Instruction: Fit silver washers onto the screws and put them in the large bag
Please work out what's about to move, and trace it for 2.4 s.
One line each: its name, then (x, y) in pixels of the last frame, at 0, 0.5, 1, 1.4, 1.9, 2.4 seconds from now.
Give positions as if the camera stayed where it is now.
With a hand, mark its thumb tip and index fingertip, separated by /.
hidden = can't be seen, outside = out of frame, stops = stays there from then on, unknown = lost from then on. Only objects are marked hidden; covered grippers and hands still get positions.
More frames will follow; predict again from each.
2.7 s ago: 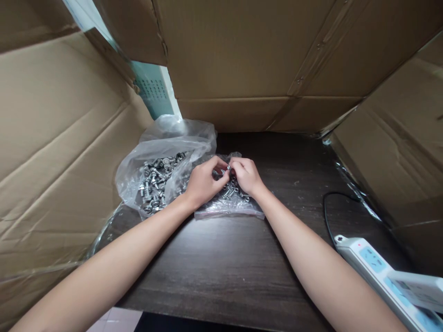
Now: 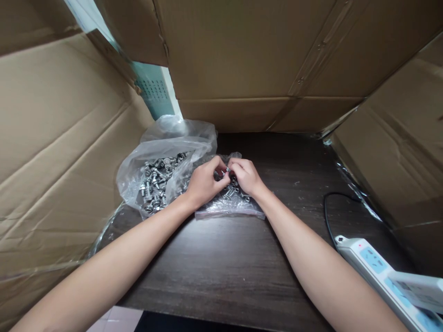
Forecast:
left hand: (226, 174)/(225, 172) (226, 174)/(225, 172) (226, 174)/(225, 172) (227, 174)/(228, 163) (228, 173)/(231, 166) (229, 173)/(230, 168)

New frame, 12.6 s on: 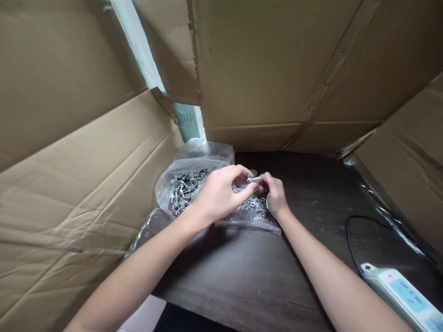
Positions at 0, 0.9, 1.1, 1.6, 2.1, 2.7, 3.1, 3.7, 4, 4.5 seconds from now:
silver screw: (254, 179) hidden hidden hidden hidden hidden hidden (242, 194) (241, 195) (238, 189)
small silver washer: hidden hidden hidden hidden hidden hidden hidden hidden (257, 199) (242, 189)
left hand: (251, 184)/(250, 180) (215, 180)/(215, 177) (242, 200)/(244, 197) (237, 195)/(238, 192) (237, 200)/(237, 195) (235, 203)/(238, 201) (237, 201)/(240, 199) (244, 197)/(245, 196) (244, 198)/(244, 196) (238, 191)/(239, 189)
right hand: (264, 173)/(256, 189) (262, 173)/(257, 188) (262, 173)/(259, 188) (251, 186)/(250, 191) (253, 184)/(250, 189) (253, 184)/(250, 188) (257, 180)/(253, 184) (258, 204)/(259, 200) (258, 202)/(259, 200) (244, 188)/(245, 189)

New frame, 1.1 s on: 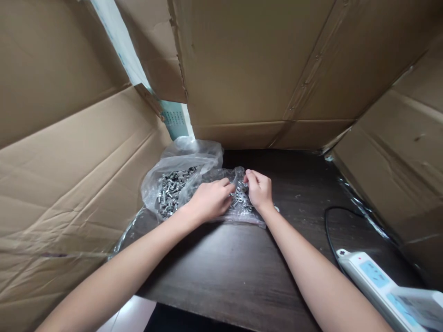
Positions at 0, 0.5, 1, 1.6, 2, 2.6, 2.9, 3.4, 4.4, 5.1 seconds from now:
silver screw: hidden hidden hidden hidden hidden (229, 192) (228, 192) (225, 187) (223, 187) (221, 184)
small silver washer: hidden hidden hidden hidden hidden hidden (244, 196) (229, 186) (227, 187) hidden
left hand: (229, 197)/(231, 194) (225, 193)/(226, 190) (224, 198)/(225, 193) (223, 200)/(226, 198) (224, 199)/(227, 197) (230, 195)/(232, 193) (230, 195)/(231, 193) (225, 189)/(226, 187) (226, 191)/(228, 182) (222, 186)/(225, 177)
right hand: (247, 171)/(245, 185) (238, 184)/(237, 189) (240, 181)/(237, 187) (240, 182)/(237, 186) (243, 177)/(239, 181) (245, 201)/(246, 197) (244, 199)/(246, 197) (230, 185)/(232, 186) (228, 188)/(226, 187) (229, 197)/(227, 200)

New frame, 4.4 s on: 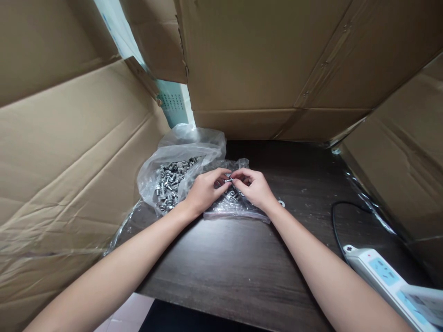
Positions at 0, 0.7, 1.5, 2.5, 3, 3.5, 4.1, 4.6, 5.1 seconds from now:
small silver washer: hidden hidden hidden hidden hidden (225, 189) (233, 176) (230, 179) (229, 177)
left hand: (230, 183)/(232, 174) (226, 178)/(230, 169) (224, 177)/(228, 167) (224, 178)/(228, 169) (224, 177)/(227, 170) (223, 177)/(228, 171) (226, 179)/(230, 172) stops
right hand: (233, 180)/(230, 179) (233, 190)/(231, 193) (232, 193)/(231, 194) (229, 192)/(229, 192) (230, 193)/(230, 193) (229, 191)/(229, 193) (233, 177)/(235, 173) (231, 179)/(232, 177) (229, 179)/(230, 175)

